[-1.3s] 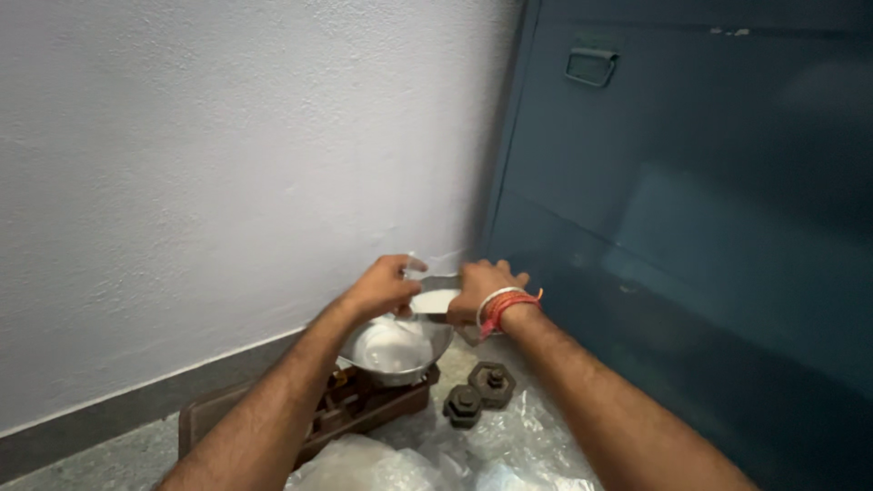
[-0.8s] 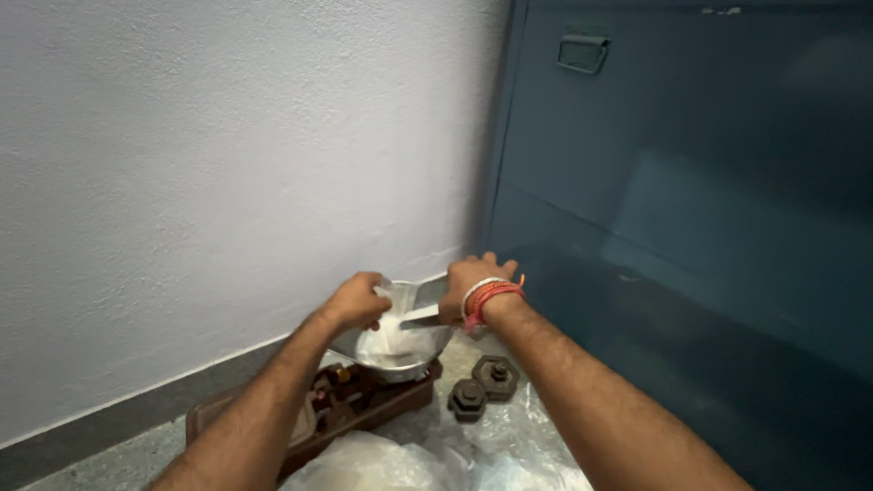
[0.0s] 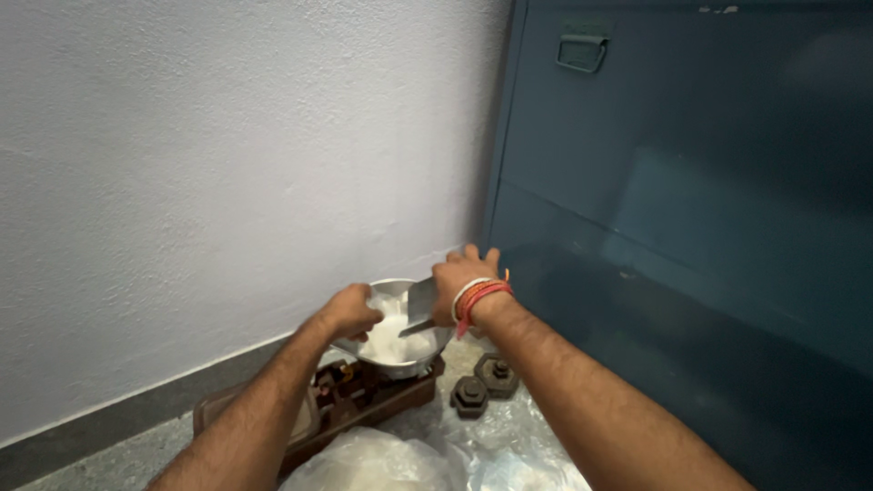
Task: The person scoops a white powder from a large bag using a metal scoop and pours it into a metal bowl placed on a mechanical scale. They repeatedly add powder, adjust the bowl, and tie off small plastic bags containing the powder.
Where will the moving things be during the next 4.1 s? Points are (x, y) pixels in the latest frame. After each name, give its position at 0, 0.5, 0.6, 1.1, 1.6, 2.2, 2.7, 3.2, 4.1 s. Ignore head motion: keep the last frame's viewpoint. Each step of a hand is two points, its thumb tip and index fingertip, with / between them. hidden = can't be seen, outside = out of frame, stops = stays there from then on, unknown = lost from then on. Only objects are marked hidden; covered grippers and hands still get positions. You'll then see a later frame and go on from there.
metal scoop: (423, 307) (423, 308) (423, 305) (439, 324) (422, 469) outside outside outside outside
large plastic bag of white powder: (371, 465) (371, 465) (371, 465) (371, 465) (371, 465) outside stops
left hand: (378, 315)/(372, 301) (372, 323)/(365, 309) (371, 317)/(364, 305) (362, 324)/(342, 330) (355, 450)/(347, 447) outside outside outside outside/(318, 487)
right hand: (445, 318)/(445, 285) (454, 321)/(448, 287) (453, 319)/(451, 284) (487, 346)/(471, 307) (469, 482)/(445, 432) outside/(423, 476) outside outside/(385, 489) outside/(404, 471)

